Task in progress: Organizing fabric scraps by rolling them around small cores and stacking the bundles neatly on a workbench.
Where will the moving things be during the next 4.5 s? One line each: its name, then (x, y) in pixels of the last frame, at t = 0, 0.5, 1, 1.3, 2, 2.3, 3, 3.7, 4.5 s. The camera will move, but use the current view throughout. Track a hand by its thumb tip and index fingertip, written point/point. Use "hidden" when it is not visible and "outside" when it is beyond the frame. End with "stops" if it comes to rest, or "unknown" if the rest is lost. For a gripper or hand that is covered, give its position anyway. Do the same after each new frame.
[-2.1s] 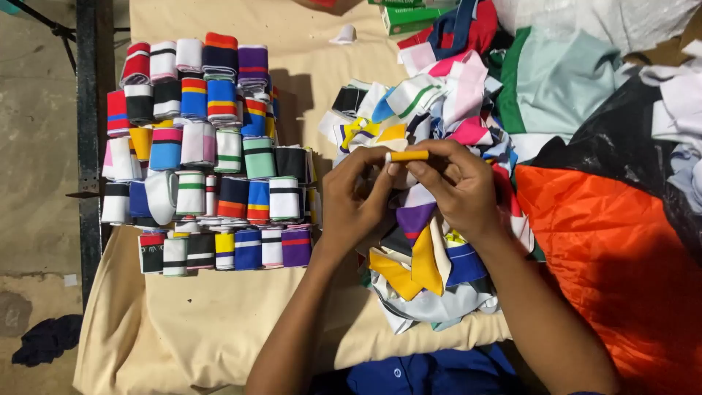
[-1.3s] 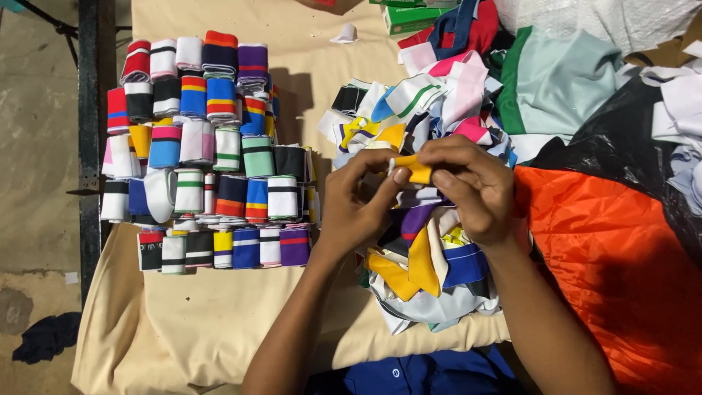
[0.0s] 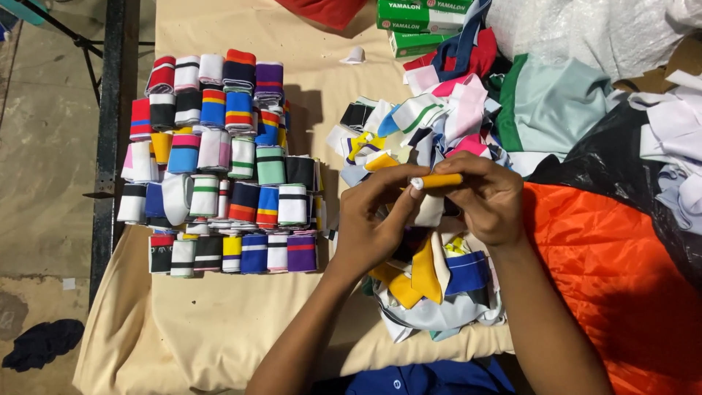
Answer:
golden-yellow fabric strip roll: (439, 181) (422, 177) (420, 172) (418, 169) (415, 175) (414, 169) stops
left hand: (417, 184)/(428, 165) (405, 177)/(416, 154) (412, 176)/(414, 159) (410, 177)/(411, 161) (408, 177)/(404, 153) (409, 174)/(408, 161) (403, 179)/(403, 165) (406, 175)/(403, 155) (404, 169)/(409, 156)
right hand: (448, 183)/(445, 170) (458, 181)/(432, 170) (424, 178)/(424, 166) (420, 178)/(419, 165) (433, 175)/(422, 165) (422, 173)/(414, 160) (420, 172)/(414, 160) (429, 177)/(415, 164) (422, 171)/(412, 151)

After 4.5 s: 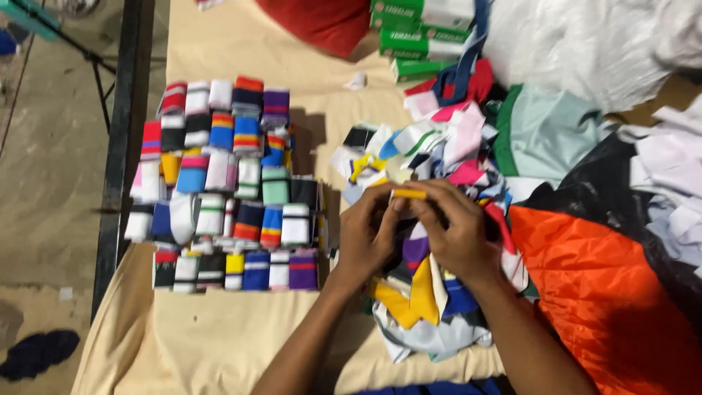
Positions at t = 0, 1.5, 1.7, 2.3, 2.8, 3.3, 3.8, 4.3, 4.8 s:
golden-yellow fabric strip roll: (409, 194) (413, 199) (410, 196) (415, 206) (414, 198) (419, 201) (419, 204) (418, 200) (436, 194)
left hand: (400, 197)/(404, 184) (406, 205)/(406, 190) (403, 201)/(404, 187) (383, 199)/(407, 182) (404, 203)/(407, 191) (407, 210)/(410, 197) (392, 198)/(407, 181) (410, 205)/(409, 195) (418, 211)/(416, 186)
right hand: (417, 199)/(408, 179) (421, 205)/(416, 193) (416, 204)/(412, 192) (439, 211)/(425, 196) (424, 204)/(418, 192) (425, 209)/(419, 197) (432, 208)/(424, 197) (423, 211)/(422, 182) (441, 199)/(438, 186)

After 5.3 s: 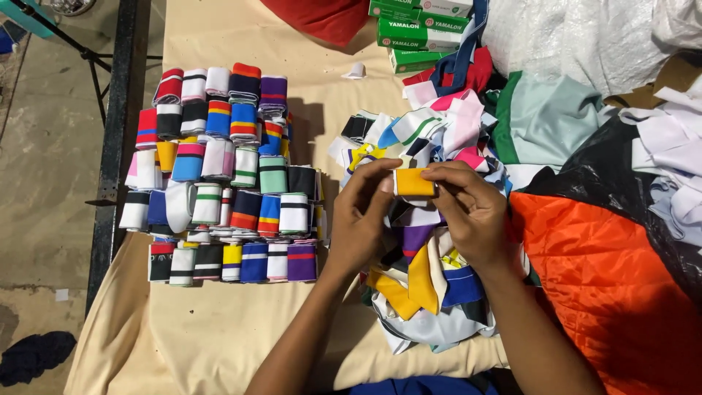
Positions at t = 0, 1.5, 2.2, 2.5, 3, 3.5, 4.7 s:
golden-yellow fabric strip roll: (415, 183) (405, 182) (331, 275) (292, 300) (250, 291) (264, 265) (271, 272)
heap of mixed fabric scraps: (423, 222) (423, 222) (423, 222) (423, 222) (423, 222) (423, 222) (407, 248)
left hand: (388, 181)/(397, 160) (407, 188)/(404, 176) (337, 273)/(338, 262) (291, 306)/(294, 301) (250, 292)/(247, 285) (260, 268)/(259, 261) (373, 308)/(367, 283)
right hand: (436, 186)/(427, 175) (418, 185)/(409, 168) (351, 274)/(323, 248) (310, 297)/(305, 276) (302, 267)/(299, 240) (293, 276)/(291, 255) (449, 217)/(459, 205)

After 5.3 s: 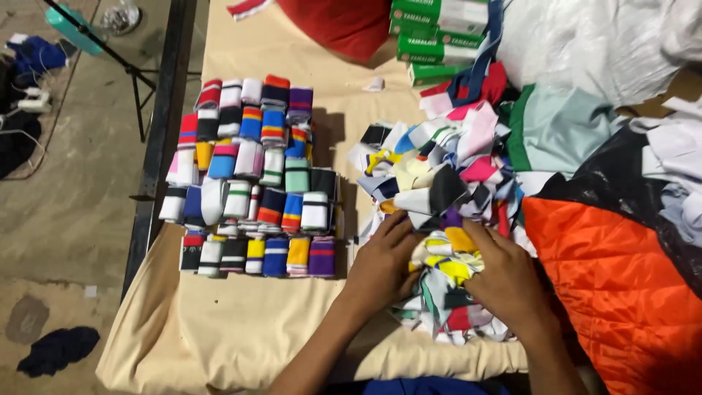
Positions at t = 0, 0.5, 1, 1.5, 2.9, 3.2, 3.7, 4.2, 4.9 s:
blue fabric strip with thin white stripe: hidden hidden hidden (473, 212) (467, 196) (498, 166) (526, 173) (477, 192) (478, 152)
heap of mixed fabric scraps: (441, 236) (469, 220) (462, 217) (451, 217) stops
bright yellow scrap with blue stripe: (450, 267) (499, 224) (573, 223) (516, 177) (466, 151) (466, 151) hidden hidden hidden
left hand: (420, 268)/(425, 233) (442, 212)/(443, 165) (417, 221)/(422, 191) (460, 219)/(444, 166) (447, 161)/(468, 179) (453, 174)/(463, 183) (463, 186)/(486, 167) (469, 201)/(474, 207) (454, 107)/(461, 87)
right hand: (485, 278)/(463, 220) (516, 223)/(524, 164) (552, 208)/(544, 184) (491, 189)/(486, 148) (500, 204)/(505, 194) (544, 139)/(549, 131) (589, 136)/(562, 113) (490, 121)/(465, 120) (465, 189)/(495, 215)

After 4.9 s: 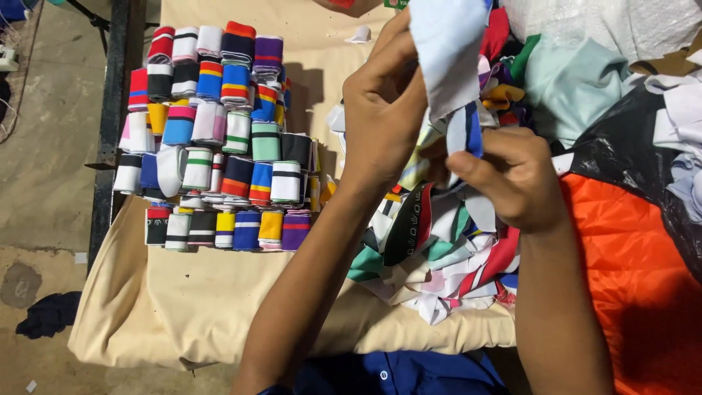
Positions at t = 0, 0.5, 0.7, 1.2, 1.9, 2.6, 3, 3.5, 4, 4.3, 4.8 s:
blue fabric strip with thin white stripe: (466, 115) (467, 116) (466, 142) (477, 139) (440, 146) (419, 150) (415, 145) (417, 149) (418, 144) (417, 142) (423, 147)
left hand: (441, 56)/(451, 29) (407, 69)/(476, 84) (470, 103)/(463, 88) (432, 121)/(464, 136) (445, 153)/(454, 121) (416, 149)/(420, 150) (410, 145)/(409, 175) (407, 148)/(412, 148) (410, 147)/(414, 137) (406, 150)/(407, 137) (410, 153)/(413, 141)
right hand: (452, 159)/(484, 189) (470, 142)/(481, 112) (466, 148)/(476, 116) (520, 189)/(526, 155) (458, 132)/(449, 142) (444, 135)/(436, 155) (424, 146)/(424, 147) (425, 154)/(424, 153) (422, 157)/(425, 149) (423, 152)/(423, 141) (427, 153)/(427, 141)

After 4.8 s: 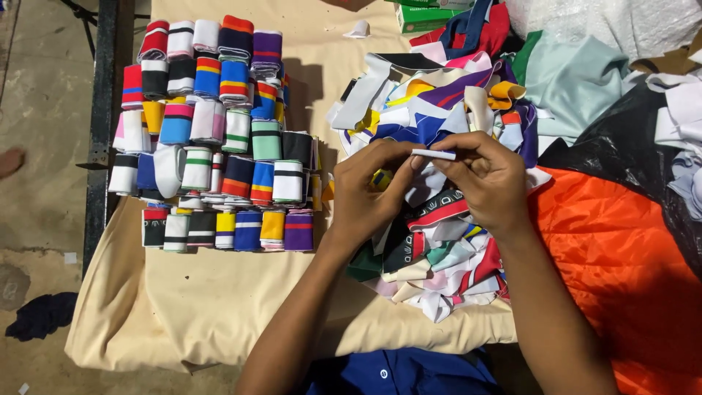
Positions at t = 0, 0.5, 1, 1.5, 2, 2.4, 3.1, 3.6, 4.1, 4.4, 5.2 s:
blue fabric strip with thin white stripe: (433, 153) (428, 149) (428, 162) (420, 169) (432, 154) (422, 151) (425, 153) (427, 161) (422, 165) (421, 167) (433, 151)
left hand: (421, 159)/(425, 147) (419, 161)/(422, 151) (410, 156)/(421, 145) (403, 160)/(421, 153) (417, 153)/(421, 141) (415, 154)/(413, 145) (417, 161)/(413, 148) (415, 165)/(417, 152) (403, 161)/(411, 142) (400, 157)/(416, 145) (423, 168)/(418, 134)

